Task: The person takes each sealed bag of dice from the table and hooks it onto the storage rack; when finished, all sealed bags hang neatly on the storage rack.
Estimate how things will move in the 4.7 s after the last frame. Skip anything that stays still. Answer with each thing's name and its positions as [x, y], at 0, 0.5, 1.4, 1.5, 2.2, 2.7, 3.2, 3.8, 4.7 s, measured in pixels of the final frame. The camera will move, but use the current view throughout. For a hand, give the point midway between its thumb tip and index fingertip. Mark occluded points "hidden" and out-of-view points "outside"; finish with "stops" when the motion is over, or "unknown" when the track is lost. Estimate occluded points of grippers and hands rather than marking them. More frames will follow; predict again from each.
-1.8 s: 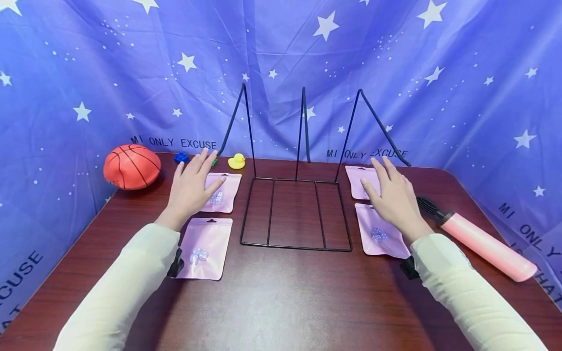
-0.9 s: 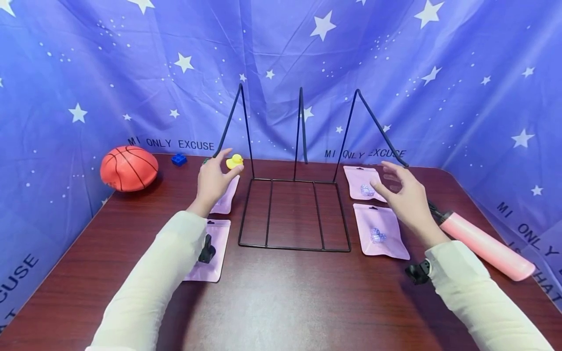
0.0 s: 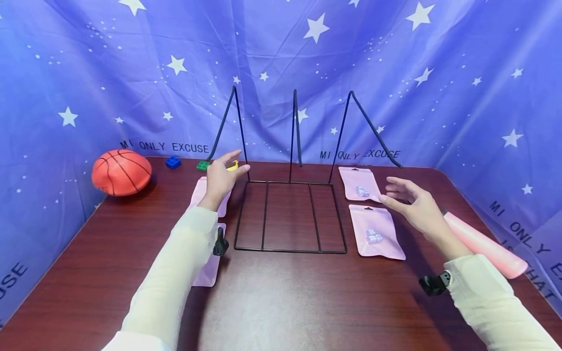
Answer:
right hand: [390, 188] [390, 200] [389, 209] [388, 210] [394, 216] [394, 222] [390, 232] [387, 232] [385, 220]

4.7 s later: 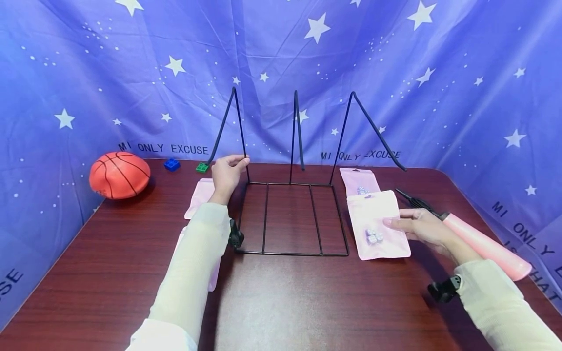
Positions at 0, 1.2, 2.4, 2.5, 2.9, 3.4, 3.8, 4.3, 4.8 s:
pink sealed bag of dice: [378, 225] [379, 204] [390, 195] [388, 195] [380, 188] [378, 179] [371, 168] [365, 154] [362, 145]
right hand: [387, 222] [394, 207] [406, 197] [406, 200] [404, 196] [401, 183] [394, 174] [385, 157] [384, 143]

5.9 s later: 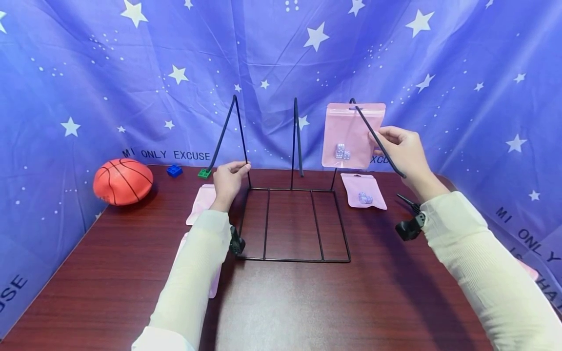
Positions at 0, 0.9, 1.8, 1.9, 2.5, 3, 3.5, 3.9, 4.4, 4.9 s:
right hand: [375, 133] [373, 131] [386, 154] [385, 161] [384, 177] [380, 185] [378, 187] [378, 191] [379, 193] [376, 199]

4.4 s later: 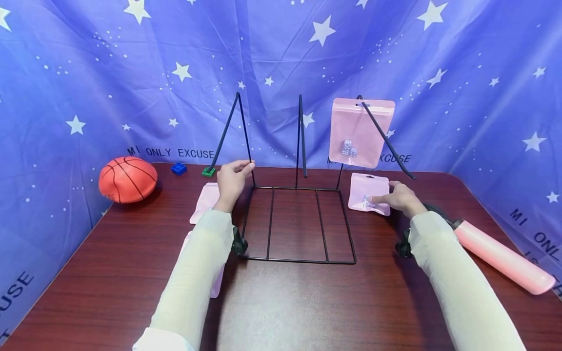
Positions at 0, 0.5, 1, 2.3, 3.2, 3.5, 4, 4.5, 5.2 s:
pink sealed bag of dice: [370, 194] [370, 196] [368, 197] [390, 190] [419, 192] [408, 201] [411, 223] [407, 209] [388, 190]
right hand: [386, 192] [383, 199] [386, 197] [408, 193] [443, 199] [436, 207] [442, 227] [437, 216] [415, 197]

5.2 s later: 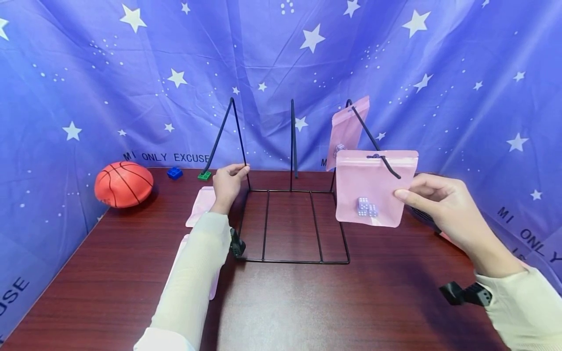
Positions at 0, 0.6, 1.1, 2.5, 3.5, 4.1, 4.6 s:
pink sealed bag of dice: [374, 188] [363, 172] [357, 158] [350, 139] stops
right hand: [402, 195] [388, 175] [380, 161] [372, 142] stops

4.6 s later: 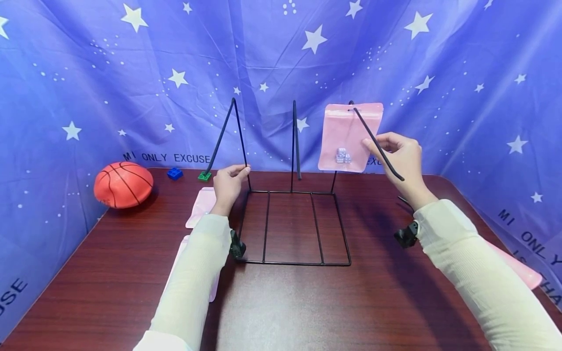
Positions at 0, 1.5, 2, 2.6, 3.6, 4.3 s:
left hand: [252, 166] [252, 166] [241, 169] [223, 179] [198, 206] [185, 225]
right hand: [372, 141] [374, 156] [374, 156] [370, 173] [348, 178] [337, 179]

